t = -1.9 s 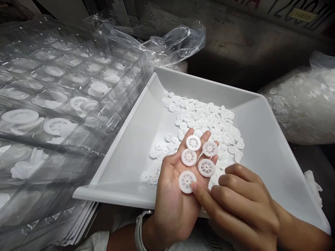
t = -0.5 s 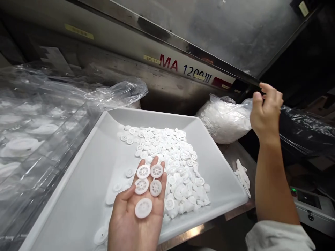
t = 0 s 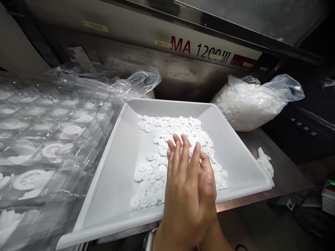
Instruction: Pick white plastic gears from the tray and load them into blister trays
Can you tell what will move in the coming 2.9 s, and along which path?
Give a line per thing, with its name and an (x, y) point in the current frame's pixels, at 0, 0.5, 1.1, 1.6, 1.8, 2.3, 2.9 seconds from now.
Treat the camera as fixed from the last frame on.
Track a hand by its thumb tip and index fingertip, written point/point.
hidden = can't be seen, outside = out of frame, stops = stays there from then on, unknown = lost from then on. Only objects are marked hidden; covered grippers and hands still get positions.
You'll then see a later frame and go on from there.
handful of white plastic gears: (174, 172) (184, 178) (176, 180) (176, 179) (175, 178) (172, 179) hidden
left hand: (204, 177)/(199, 145) (171, 165)/(170, 148) (177, 171)/(172, 148) (163, 164)/(171, 147) (170, 168)/(172, 147) (173, 171)/(166, 147) (228, 186)/(202, 143)
right hand: (199, 153)/(184, 137) (191, 162)/(174, 141) (183, 174)/(180, 157) (181, 177)/(185, 153) (179, 179)/(185, 151) (179, 192)/(187, 153) (208, 164)/(197, 142)

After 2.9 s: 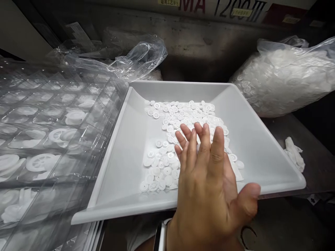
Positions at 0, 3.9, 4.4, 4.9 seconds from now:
right hand: (223, 155)/(211, 128) (214, 170)/(205, 157) (224, 175)/(226, 172) (211, 146)/(205, 142)

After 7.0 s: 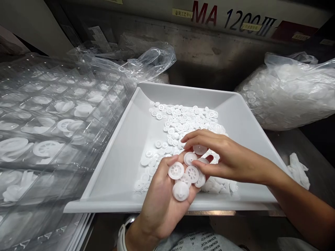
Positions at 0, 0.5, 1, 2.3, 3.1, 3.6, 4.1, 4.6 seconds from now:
handful of white plastic gears: (186, 174) (186, 176) (188, 173) (181, 164) (183, 167) (187, 170) (179, 163) (179, 164)
left hand: (183, 154)/(196, 142) (182, 156)/(194, 145) (182, 157)/(189, 138) (172, 151)/(183, 133) (178, 152)/(186, 141) (184, 152)/(191, 137) (176, 152)/(182, 141) (176, 153)/(181, 138)
right hand: (195, 165)/(186, 155) (194, 165)/(190, 165) (198, 157)/(188, 151) (199, 153)/(198, 149) (207, 130)/(206, 131) (192, 145)/(191, 149) (200, 174)/(193, 170) (207, 155)/(207, 159)

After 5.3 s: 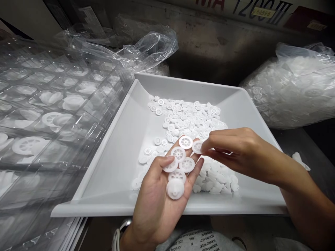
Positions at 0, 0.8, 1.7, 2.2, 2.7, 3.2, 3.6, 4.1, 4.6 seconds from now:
handful of white plastic gears: (181, 164) (181, 165) (179, 163) (175, 161) (174, 161) (174, 161) (174, 161) (172, 159) (175, 161)
left hand: (176, 153)/(180, 136) (175, 154)/(178, 138) (175, 154)/(179, 135) (170, 151)/(175, 134) (169, 152)/(172, 133) (168, 153)/(173, 135) (165, 152)/(173, 134) (165, 150)/(173, 135) (171, 154)/(180, 138)
right hand: (208, 153)/(212, 158) (211, 151)/(214, 158) (198, 170)/(194, 175) (205, 165)/(203, 173) (206, 171)/(214, 181) (199, 174)/(203, 176) (198, 167)/(190, 160) (200, 158)/(192, 163) (181, 194)/(177, 180)

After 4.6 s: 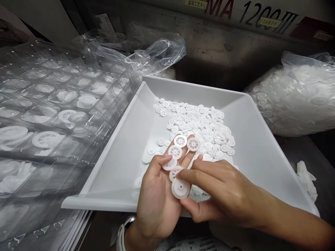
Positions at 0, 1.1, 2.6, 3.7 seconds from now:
left hand: (176, 154)/(185, 139) (178, 155)/(179, 132) (180, 162)/(182, 137) (180, 157)/(177, 136)
right hand: (185, 193)/(181, 180) (197, 159)/(193, 155) (191, 183)/(188, 160) (200, 169)/(189, 170)

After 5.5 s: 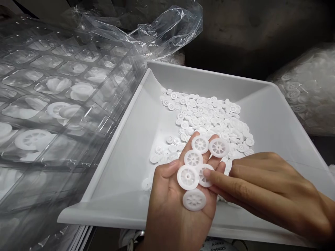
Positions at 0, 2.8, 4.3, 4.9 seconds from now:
handful of white plastic gears: (198, 171) (202, 170) (201, 159) (221, 181)
left hand: (179, 152)/(194, 136) (196, 166)/(197, 134) (191, 159)/(192, 133) (207, 158)/(227, 140)

